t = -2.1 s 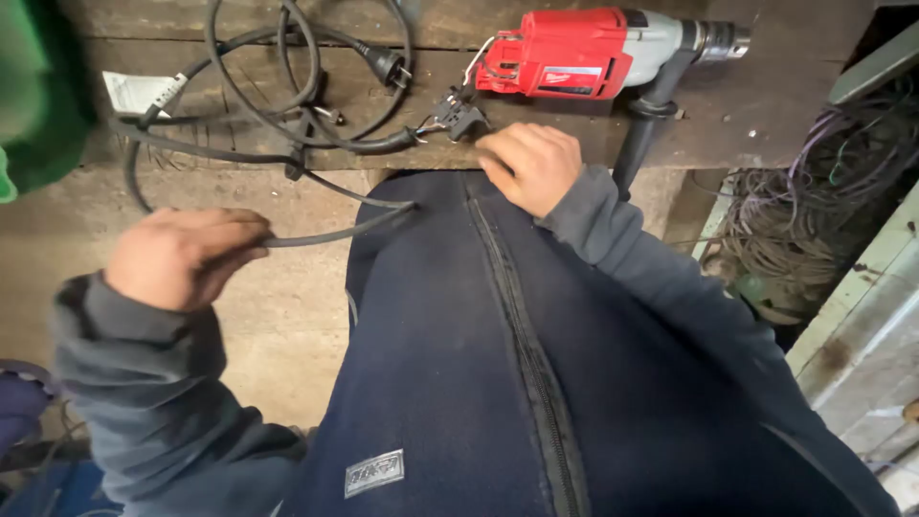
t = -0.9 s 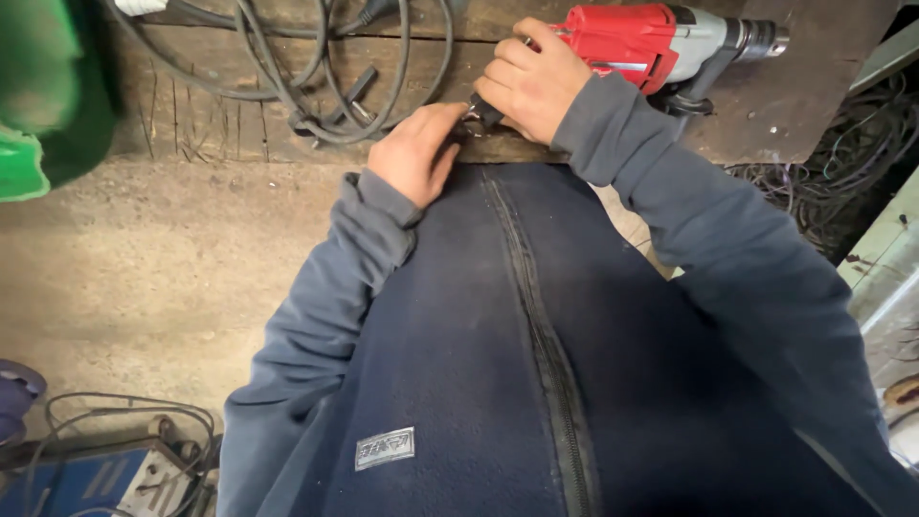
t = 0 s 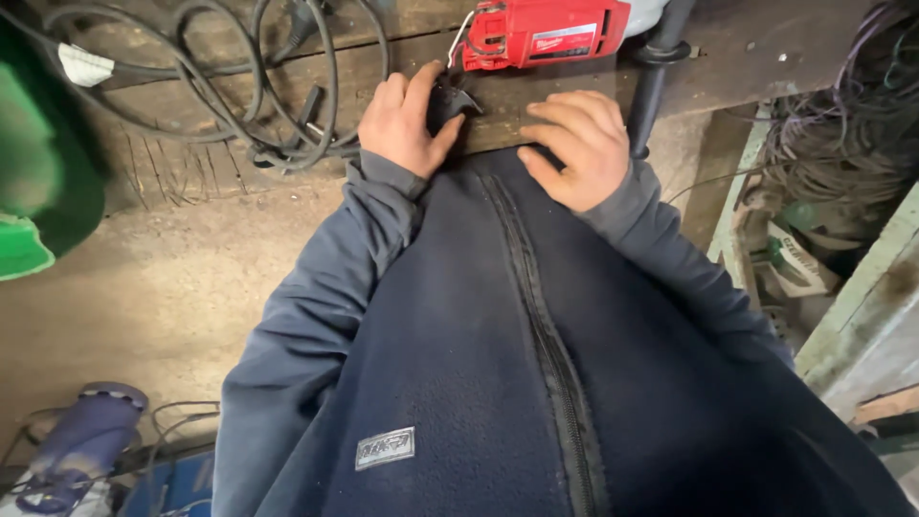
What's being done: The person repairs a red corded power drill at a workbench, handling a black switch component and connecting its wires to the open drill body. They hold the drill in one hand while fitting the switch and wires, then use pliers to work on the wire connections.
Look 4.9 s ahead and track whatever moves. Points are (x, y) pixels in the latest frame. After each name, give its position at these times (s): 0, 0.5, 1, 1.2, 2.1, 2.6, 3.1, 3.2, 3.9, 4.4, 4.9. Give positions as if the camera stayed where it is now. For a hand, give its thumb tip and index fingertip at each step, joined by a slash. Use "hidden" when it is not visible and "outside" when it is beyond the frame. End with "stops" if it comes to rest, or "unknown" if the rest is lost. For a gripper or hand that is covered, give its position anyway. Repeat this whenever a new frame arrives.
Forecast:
black power cord with plug: (230, 86) (230, 86) (230, 86) (230, 86) (258, 103) (258, 90) stops
left hand: (458, 120)/(436, 62) (465, 130)/(422, 48) (385, 119)/(388, 106) (399, 137)/(399, 115) (169, 132)/(119, 104) (150, 110)/(88, 95) (159, 116)/(102, 108) (159, 114)/(103, 105) (427, 145)/(407, 91) (453, 124)/(432, 56) (438, 120)/(419, 50)
right hand: (525, 151)/(530, 130) (520, 150)/(524, 126) (513, 143)/(508, 106) (489, 129)/(465, 72) (483, 114)/(451, 55) (535, 135)/(536, 113) (518, 137)/(513, 117) (509, 135)/(497, 100) (472, 96)/(448, 60) (514, 109)/(509, 73) (496, 96)/(494, 78)

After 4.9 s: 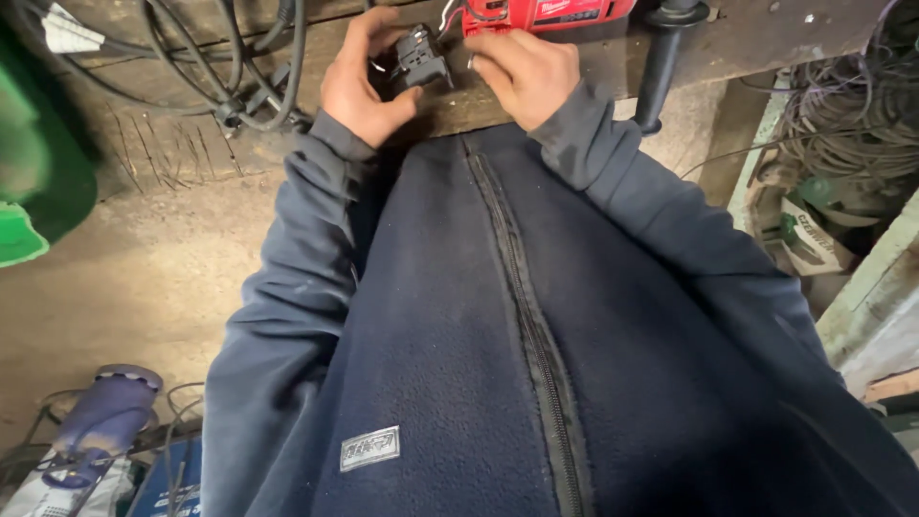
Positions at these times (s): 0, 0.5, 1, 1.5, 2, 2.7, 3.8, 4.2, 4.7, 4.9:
black trigger switch: (419, 60) (437, 66) (417, 50) (417, 50) (417, 50) (417, 52) (416, 31) (417, 48) stops
left hand: (415, 92)/(390, 12) (427, 98)/(413, 29) (412, 80)/(380, 4) (412, 82)/(383, 6) (412, 84)/(387, 8) (412, 82)/(385, 14) (396, 49)/outside (411, 84)/outside (413, 84)/(383, 1) (412, 83)/(383, 1)
right hand: (475, 62)/(472, 41) (469, 50)/(475, 37) (480, 75)/(467, 49) (482, 80)/(468, 45) (480, 83)/(466, 43) (479, 85)/(465, 44) (481, 82)/(469, 47) (480, 80)/(467, 42) (473, 31)/(470, 7) unknown

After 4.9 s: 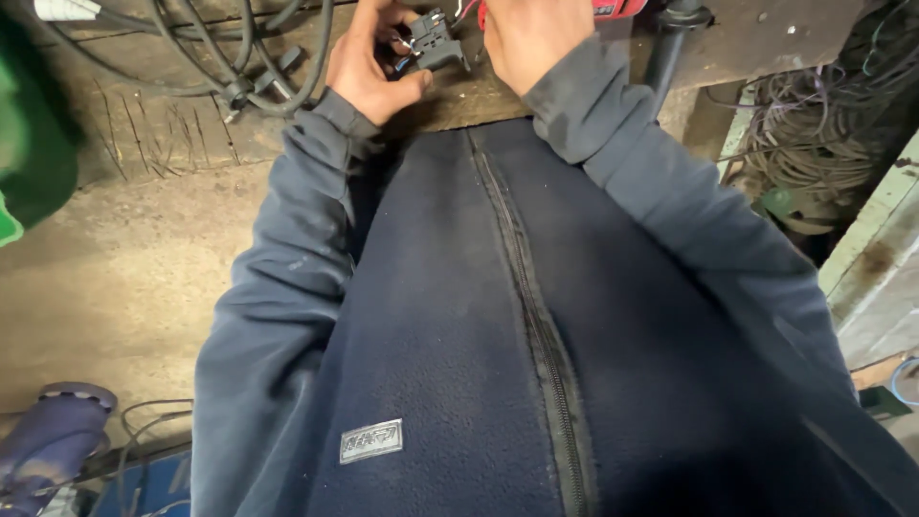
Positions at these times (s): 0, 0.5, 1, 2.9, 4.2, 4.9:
red corded power drill: (613, 9) (613, 9) (613, 9) hidden (649, 36) (629, 10)
black trigger switch: (435, 42) (438, 51) (435, 52) (444, 64) (493, 151) (505, 138)
left hand: (427, 77)/outside (427, 81)/outside (425, 85)/(408, 6) (425, 102)/(414, 19) (477, 193)/(520, 207) (482, 184)/(524, 186)

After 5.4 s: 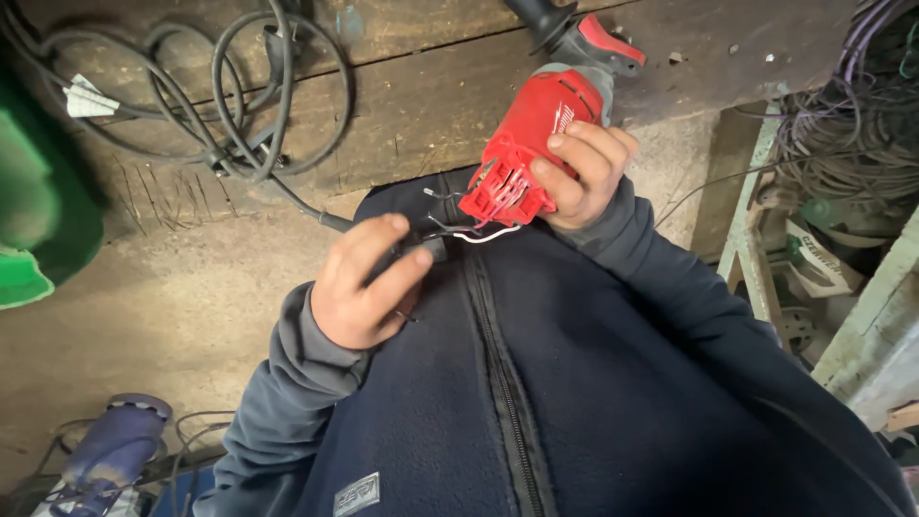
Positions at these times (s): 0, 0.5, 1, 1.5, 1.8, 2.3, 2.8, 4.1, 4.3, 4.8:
red corded power drill: (551, 118) (556, 112) (599, 71) (559, 170) (562, 170) (553, 173) (543, 168) (461, 193) (460, 190) (462, 170)
black trigger switch: (428, 250) (435, 246) (438, 220) (419, 248) (426, 242) (419, 236) (405, 230) (315, 225) stops
left hand: (417, 278)/(426, 253) (414, 256)/(421, 226) (420, 240)/(394, 197) (398, 269)/(374, 216) (405, 264)/(385, 214) (393, 258)/(382, 212) (383, 252)/(368, 206) (298, 248)/(266, 201) stops
right hand: (530, 171)/(536, 168) (525, 168)/(538, 153) (593, 122)/(599, 74) (567, 207)/(546, 125) (576, 213)/(551, 122) (567, 217)/(548, 125) (564, 219)/(540, 122) (471, 235)/(463, 142) (470, 238)/(459, 136) (477, 220)/(468, 113)

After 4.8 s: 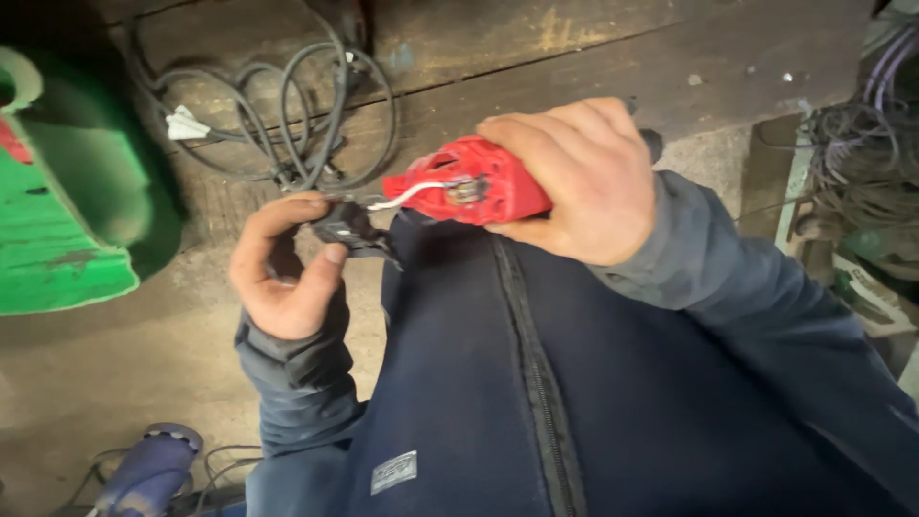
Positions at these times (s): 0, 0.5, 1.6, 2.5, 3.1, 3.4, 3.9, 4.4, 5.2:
red corded power drill: (485, 178) (472, 201) (468, 179) (514, 164) (525, 163) (533, 163) (542, 171) (539, 171) (549, 167)
black trigger switch: (352, 230) (331, 271) (283, 268) (372, 264) (395, 259) (390, 258) (370, 250) (380, 247) (398, 234)
left hand: (334, 249)/(312, 207) (310, 285)/(294, 254) (278, 289)/(253, 260) (347, 279)/(339, 245) (399, 295)/(389, 220) (390, 283)/(388, 222) (373, 269)/(377, 215) (378, 267)/(383, 214) (391, 265)/(400, 205)
right hand: (498, 225)/(492, 127) (478, 237)/(472, 165) (469, 207)/(469, 157) (523, 218)/(523, 142) (533, 217)/(527, 146) (531, 211)/(537, 162) (530, 224)/(544, 189) (522, 218)/(552, 188) (527, 208)/(563, 165)

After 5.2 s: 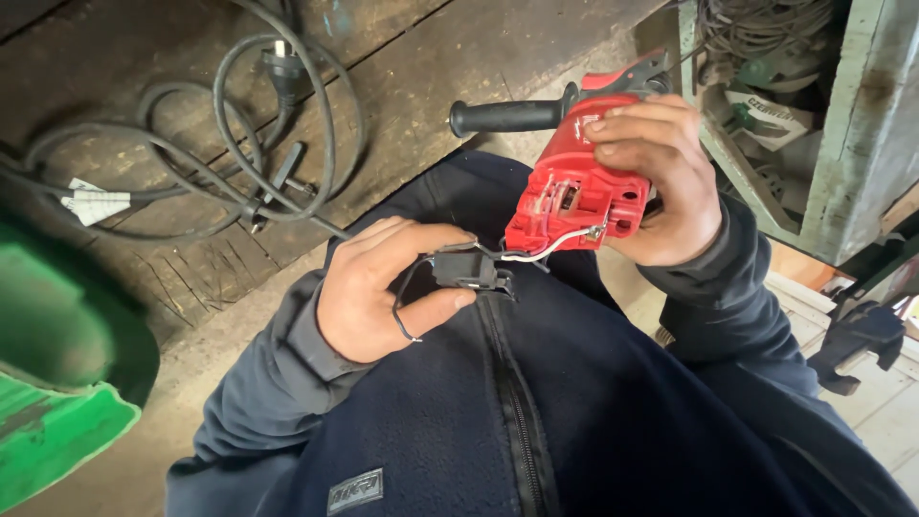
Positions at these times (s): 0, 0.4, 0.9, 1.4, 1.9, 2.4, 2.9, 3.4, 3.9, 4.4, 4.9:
red corded power drill: (589, 161) (584, 166) (584, 168) (584, 169) (586, 166) (582, 165) (574, 167) (568, 160) (580, 156) (575, 150) (570, 147)
black trigger switch: (467, 270) (465, 276) (469, 273) (479, 279) (483, 276) (468, 263) (453, 251) (427, 249) (454, 266) (459, 289) (448, 282)
left hand: (466, 301)/(462, 242) (459, 327)/(464, 252) (457, 295)/(471, 242) (461, 258)/(471, 253) (457, 260)/(467, 255) (462, 278)/(463, 233) (436, 267)/(450, 198) (409, 232)/(410, 181) (448, 287)/(450, 231) (443, 320)/(457, 256) (430, 324)/(453, 245)
right hand: (569, 203)/(608, 158) (569, 210)/(606, 166) (569, 218)/(600, 167) (570, 221)/(602, 169) (567, 221)/(604, 161) (566, 217)/(600, 151) (566, 202)/(605, 128) (557, 196)/(599, 121) (560, 196)/(598, 127) (554, 188)/(600, 148) (552, 175)/(596, 148)

